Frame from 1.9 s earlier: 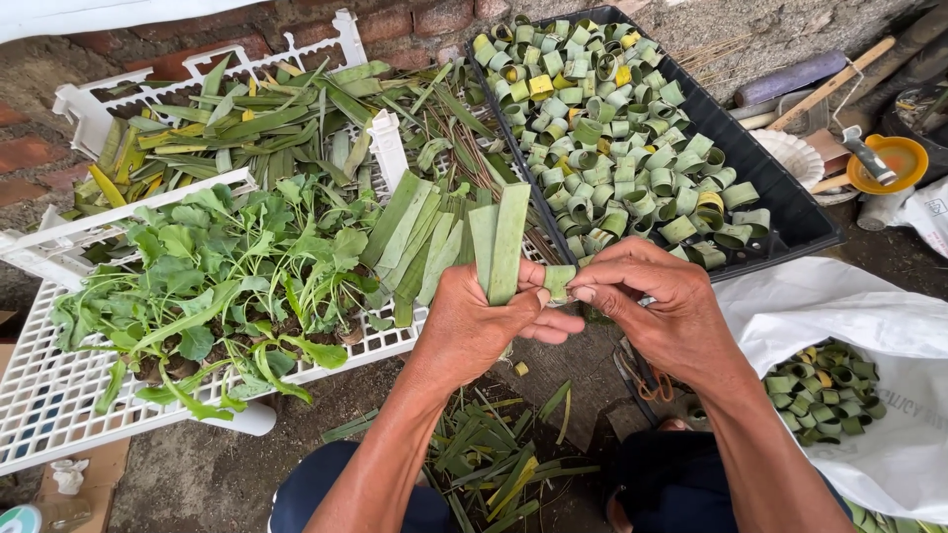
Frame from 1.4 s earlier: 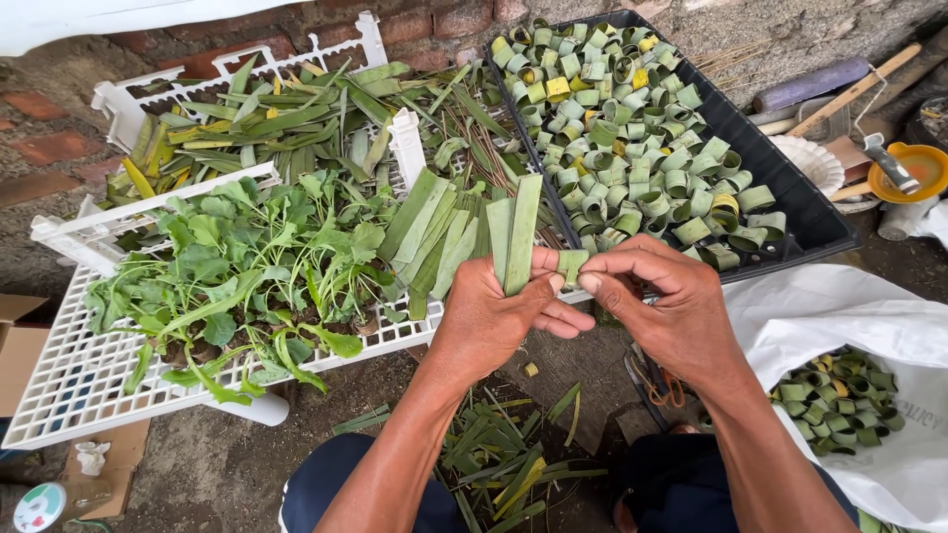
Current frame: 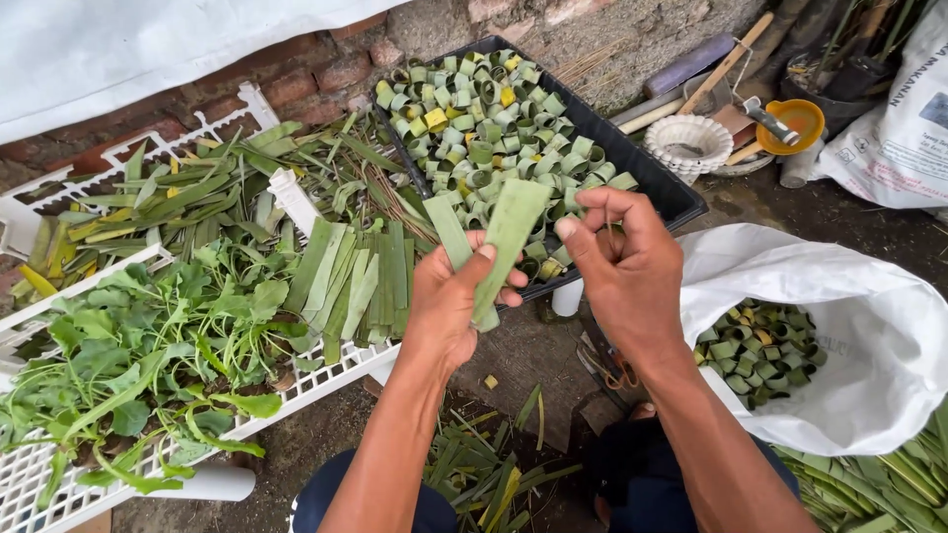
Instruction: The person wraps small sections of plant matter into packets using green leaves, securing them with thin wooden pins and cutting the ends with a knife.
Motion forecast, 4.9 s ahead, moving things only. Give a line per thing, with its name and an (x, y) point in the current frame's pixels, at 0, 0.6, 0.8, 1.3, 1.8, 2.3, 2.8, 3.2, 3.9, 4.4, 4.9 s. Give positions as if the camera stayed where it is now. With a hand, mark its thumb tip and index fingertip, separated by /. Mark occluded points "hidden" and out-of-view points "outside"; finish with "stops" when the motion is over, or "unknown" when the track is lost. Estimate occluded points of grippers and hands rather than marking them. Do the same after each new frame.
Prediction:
bunch of flat green leaf strips: (489, 249) (466, 272) (454, 262) (432, 257) (408, 254) (412, 259) (405, 268) (391, 263) (417, 285) (386, 257) (393, 263)
green leaf strip: (511, 230) (489, 253) (487, 246) (487, 255) (475, 275) (459, 285) (462, 290) (439, 284) (435, 277) (436, 274) (451, 290)
left hand: (490, 248)/(498, 237) (490, 282)/(498, 281) (484, 281)/(492, 285) (463, 273)/(473, 281) (446, 276)/(455, 264) (441, 288)/(446, 275) (463, 300)/(449, 286) (442, 292)/(430, 280) (429, 288)/(434, 299) (429, 288)/(431, 277) (439, 306)/(443, 296)
right hand: (567, 220)/(583, 196) (510, 240)/(523, 194) (509, 237)/(524, 207) (529, 227)/(513, 210) (482, 269)/(474, 249) (464, 290)/(465, 262) (464, 282)/(461, 269) (470, 277)/(442, 248) (459, 302)/(449, 277) (455, 283)/(448, 277) (471, 285)/(451, 285)

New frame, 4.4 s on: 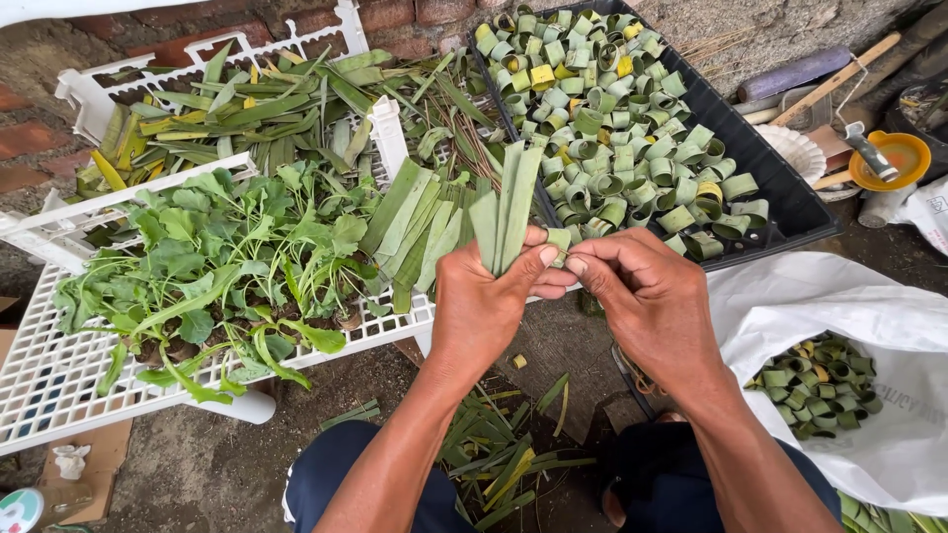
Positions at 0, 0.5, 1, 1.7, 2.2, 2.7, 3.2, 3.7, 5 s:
bunch of flat green leaf strips: (507, 215) (513, 222) (519, 225) (594, 205) (602, 193) (589, 249) (555, 253) (547, 234) (499, 223)
green leaf strip: (558, 244) (571, 265) (564, 259) (637, 223) hidden hidden hidden hidden hidden
green leaf strip: hidden hidden hidden hidden hidden (615, 236) (586, 242) (599, 241) (566, 258)
left hand: (548, 258)/(550, 246) (554, 279)/(558, 269) (554, 276)/(559, 264) (624, 232)/(627, 225) (644, 218)/(639, 212) (622, 283)/(612, 284) (582, 279)/(576, 283) (576, 259)/(578, 268) (568, 269)/(552, 250)
right hand: (580, 259)/(572, 250) (596, 264)/(575, 260) (582, 267)/(573, 265) (662, 231)/(650, 225) (776, 210)/(763, 207) (645, 230)/(665, 191) (606, 233)/(622, 208) (634, 215)/(628, 182) (578, 257)/(573, 246)

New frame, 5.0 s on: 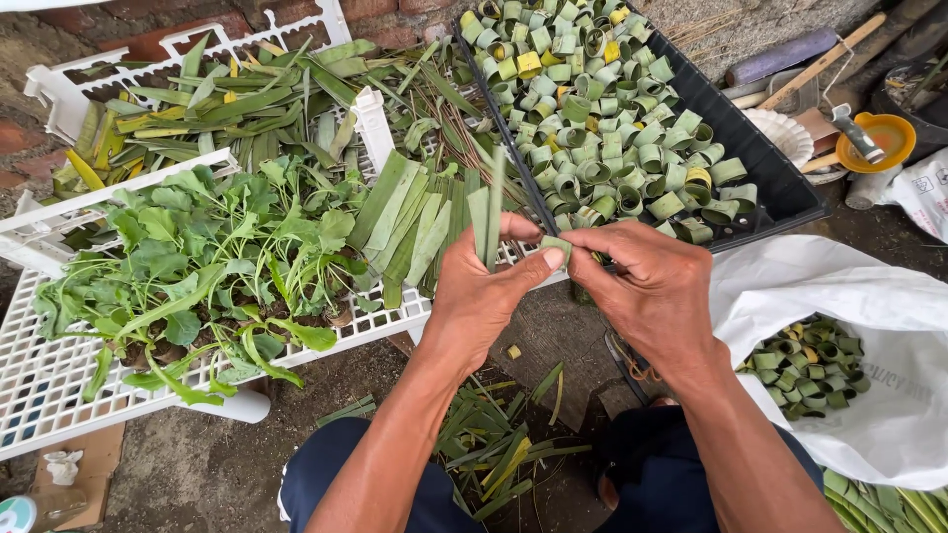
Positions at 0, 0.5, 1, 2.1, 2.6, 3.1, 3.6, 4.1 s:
bunch of flat green leaf strips: (487, 216) (479, 218) (498, 237) (482, 217) (485, 222) (488, 229) (494, 228) (517, 224)
green leaf strip: (555, 249) (531, 236) (529, 228) (539, 245) (546, 253) (541, 268) (546, 273) (556, 244)
left hand: (558, 260)/(541, 242) (532, 238)/(524, 231) (524, 237)/(522, 223) (524, 256)/(530, 246) (529, 267)/(534, 257) (526, 280)/(532, 273) (528, 284)/(536, 275) (542, 265)/(551, 249)
right hand: (567, 247)/(562, 237) (562, 253)/(548, 205) (550, 267)/(549, 232) (563, 265)/(557, 253) (571, 255)/(560, 251) (559, 270)/(549, 265) (561, 275)/(554, 269) (569, 261)/(566, 249)

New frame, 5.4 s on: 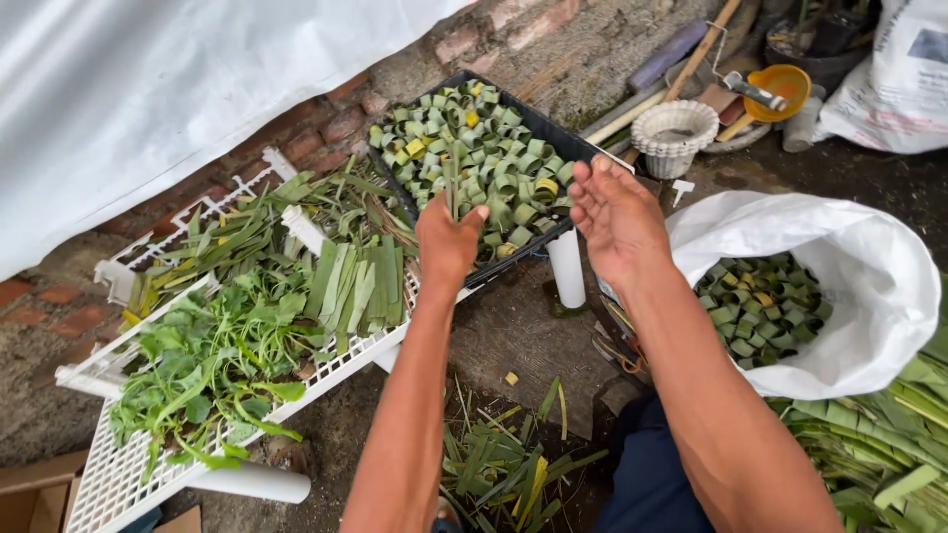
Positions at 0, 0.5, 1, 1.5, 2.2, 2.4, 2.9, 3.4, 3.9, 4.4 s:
bunch of flat green leaf strips: (452, 185) (409, 243) (415, 267) (393, 269) (418, 275) (413, 268) (422, 269) (395, 271) (409, 270) (437, 278)
green leaf strip: hidden (439, 251) (454, 286) (454, 260) (467, 271) (467, 271) (471, 266) (450, 254) (455, 250) (467, 251)
left hand: (476, 204)/(457, 194) (445, 241)/(459, 238) (455, 263)/(470, 272) (426, 264)/(441, 253) (443, 281)/(455, 252) (442, 265)/(462, 257) (470, 273)/(469, 268) (448, 267)/(440, 252) (452, 261)/(441, 247) (460, 265)/(458, 253)
right hand: (602, 160)/(597, 163) (502, 214)/(498, 206) (472, 232)/(460, 224) (461, 258)/(461, 243) (465, 262)/(471, 256) (473, 260)/(474, 255) (485, 256)/(481, 245) (486, 253)/(473, 240) (478, 269)/(475, 252) (478, 267)/(482, 251)

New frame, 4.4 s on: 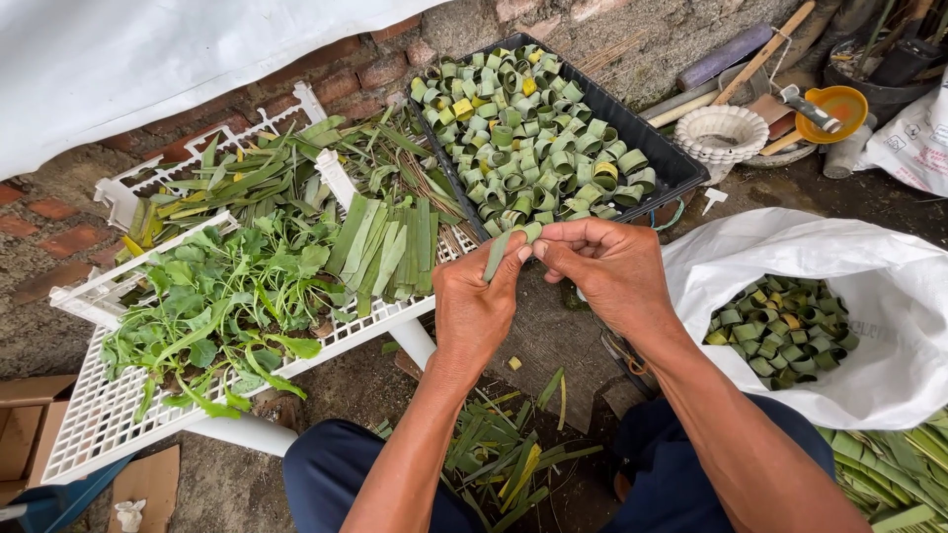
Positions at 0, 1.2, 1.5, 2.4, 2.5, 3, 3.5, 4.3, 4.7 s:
bunch of flat green leaf strips: (496, 256) (436, 247) (451, 254) (513, 272) (505, 271) (461, 247) (459, 249) (453, 249) (539, 273)
green leaf strip: (532, 232) (497, 231) (505, 233) (527, 255) (527, 254) (516, 248) (517, 256) (504, 254) (521, 227)
left hand: (523, 247)/(523, 234) (491, 243)/(480, 227) (497, 244)/(488, 229) (512, 253)/(518, 233) (512, 250)/(517, 232) (504, 259)/(514, 250) (502, 269)/(509, 262) (489, 274)/(499, 263) (508, 244)/(524, 236)
right hand: (540, 252)/(545, 235) (524, 252)/(532, 242) (534, 245)/(527, 234) (538, 255)/(524, 236) (540, 253)/(525, 235) (540, 255)/(532, 245) (541, 257)/(529, 253) (522, 269)/(515, 261) (529, 246)/(520, 238)

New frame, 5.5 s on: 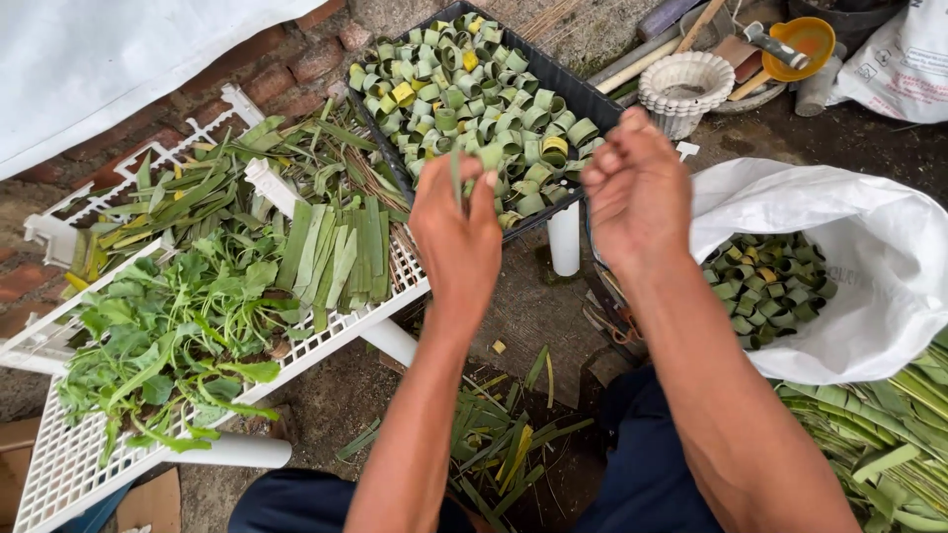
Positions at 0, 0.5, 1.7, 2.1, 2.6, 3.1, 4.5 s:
bunch of flat green leaf strips: (456, 178) (312, 199) (269, 235) (266, 232) (273, 241) (312, 228) (334, 251)
long thin wooden stick: hidden hidden (356, 249) (356, 249) (367, 241) (377, 225) (346, 271)
left hand: (482, 172)/(479, 153) (271, 154)/(347, 160) (273, 237)/(300, 232) (262, 231)/(296, 229) (272, 242)/(301, 241) (306, 223)/(338, 224) (366, 253)/(375, 247)
right hand: (624, 128)/(624, 122) (560, 180)/(548, 165) (404, 268)/(414, 266) (409, 263)/(422, 268) (404, 268)/(406, 261) (425, 243)/(428, 261) (418, 313)/(402, 272)

